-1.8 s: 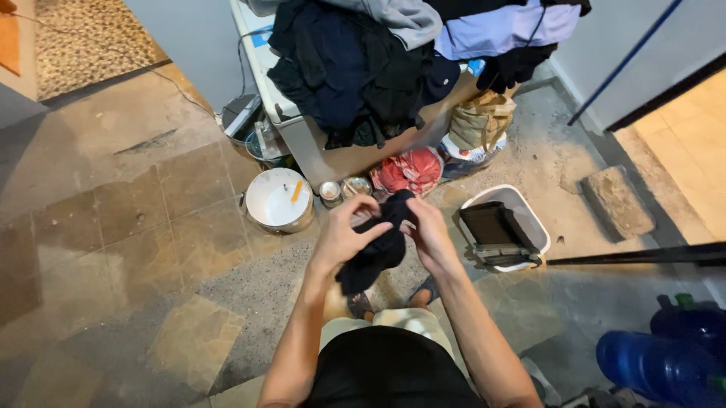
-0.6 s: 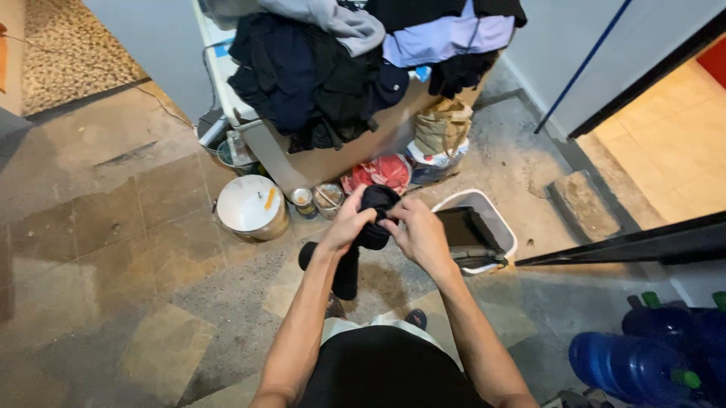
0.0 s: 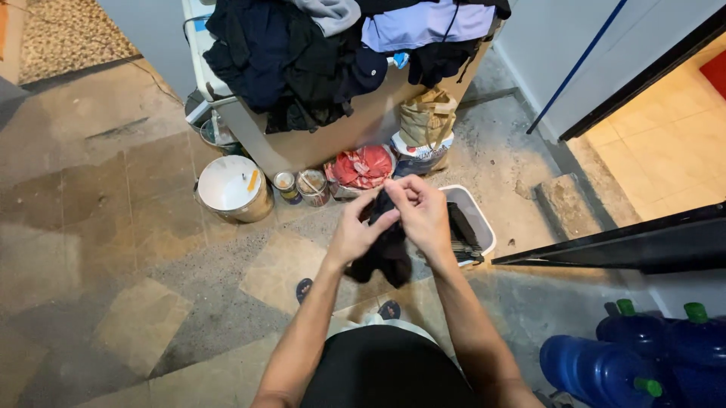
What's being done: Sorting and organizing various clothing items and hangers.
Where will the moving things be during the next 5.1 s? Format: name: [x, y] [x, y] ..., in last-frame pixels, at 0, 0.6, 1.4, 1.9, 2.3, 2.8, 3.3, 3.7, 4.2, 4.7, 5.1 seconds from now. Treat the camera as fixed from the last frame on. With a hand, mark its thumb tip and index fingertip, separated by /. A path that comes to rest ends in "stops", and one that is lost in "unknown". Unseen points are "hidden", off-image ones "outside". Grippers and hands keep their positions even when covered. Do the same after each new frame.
black long-sleeved garment: [383, 240] [402, 225] [322, 200] [303, 199] [326, 201] [375, 203] [382, 229] [397, 242] [399, 229] [337, 211] [314, 197]
left hand: [393, 216]/[388, 195] [370, 182]/[377, 181] [324, 158]/[329, 173] [303, 141]/[309, 159] [334, 168]/[339, 180] [377, 199]/[377, 192] [383, 189]/[379, 205] [408, 205]/[414, 198] [406, 216]/[397, 207] [346, 182]/[346, 171] [325, 217]/[329, 197]
right hand: [393, 184]/[389, 193] [411, 205]/[418, 195] [327, 195]/[331, 177] [312, 201]/[317, 176] [366, 169]/[362, 165] [428, 162]/[410, 182] [436, 188]/[437, 201] [413, 219]/[422, 213] [431, 188]/[429, 184] [370, 191]/[364, 171] [340, 144]/[343, 130]

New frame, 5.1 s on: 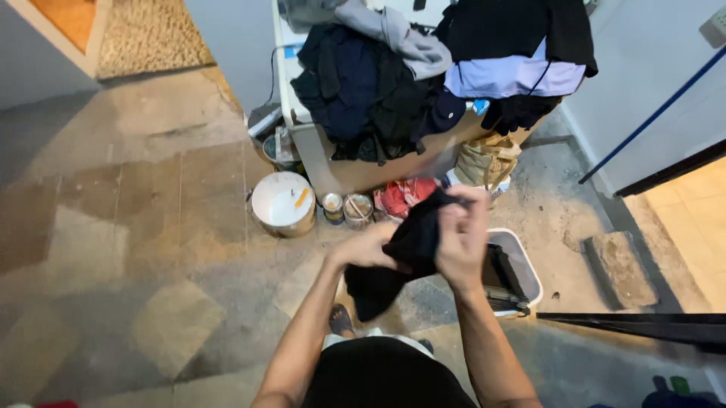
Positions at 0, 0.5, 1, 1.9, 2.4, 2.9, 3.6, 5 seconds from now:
black long-sleeved garment: [403, 249] [393, 209] [320, 158] [398, 218] [452, 237] [488, 265] [414, 248] [380, 245]
left hand: [407, 269]/[411, 246] [372, 203]/[381, 191] [347, 172]/[353, 149] [405, 179]/[380, 215] [435, 231]/[429, 223] [469, 250]/[470, 231] [412, 221]/[406, 239] [370, 208]/[373, 208]
right hand: [447, 205]/[452, 192] [428, 197]/[449, 171] [367, 234]/[376, 208] [441, 260]/[448, 222] [519, 230]/[479, 221] [533, 250]/[537, 249] [413, 275]/[415, 274] [404, 241]/[409, 235]

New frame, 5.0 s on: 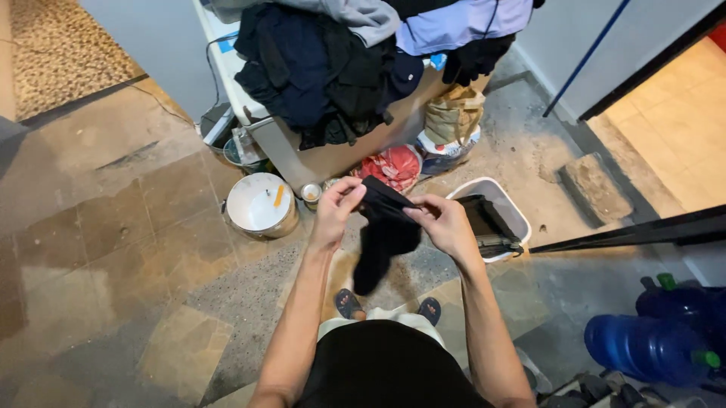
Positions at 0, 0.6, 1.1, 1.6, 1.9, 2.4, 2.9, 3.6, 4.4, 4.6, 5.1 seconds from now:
black long-sleeved garment: [385, 227] [420, 233] [479, 249] [460, 239] [448, 220] [468, 242] [395, 211] [405, 214] [448, 217] [450, 215] [486, 243]
left hand: [365, 191]/[368, 190] [397, 229]/[388, 231] [468, 232]/[459, 227] [442, 208]/[448, 200] [407, 200]/[406, 187] [455, 227]/[438, 230] [381, 171]/[396, 175] [412, 210]/[391, 205] [444, 189]/[451, 188] [445, 191]/[443, 194] [479, 222]/[465, 216]
right hand: [407, 216]/[409, 208] [467, 205]/[462, 200] [484, 202]/[479, 193] [478, 229]/[479, 221] [510, 200]/[495, 195] [467, 194]/[455, 188] [404, 214]/[410, 196] [422, 179]/[404, 189] [460, 216]/[466, 207] [481, 211]/[479, 205] [503, 193]/[489, 199]

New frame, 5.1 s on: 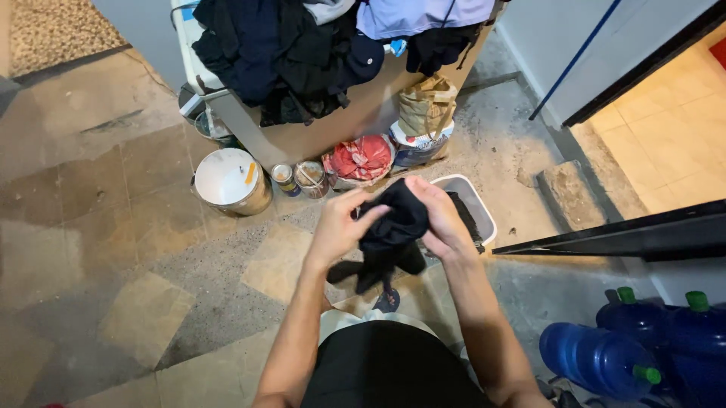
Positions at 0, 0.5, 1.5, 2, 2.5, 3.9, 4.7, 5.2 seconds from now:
black long-sleeved garment: [390, 230] [377, 229] [310, 185] [279, 189] [304, 189] [427, 208] [403, 212] [315, 201]
left hand: [383, 209]/[373, 201] [361, 179]/[377, 180] [306, 164]/[306, 169] [290, 151]/[301, 152] [307, 147]/[311, 159] [408, 199]/[407, 194] [383, 178]/[383, 173] [301, 165]/[297, 157]
right hand: [413, 182]/[400, 187] [382, 225]/[388, 200] [341, 135]/[324, 140] [301, 173]/[302, 159] [314, 183]/[326, 176] [478, 173]/[471, 172] [420, 166]/[406, 151] [324, 182]/[326, 158]

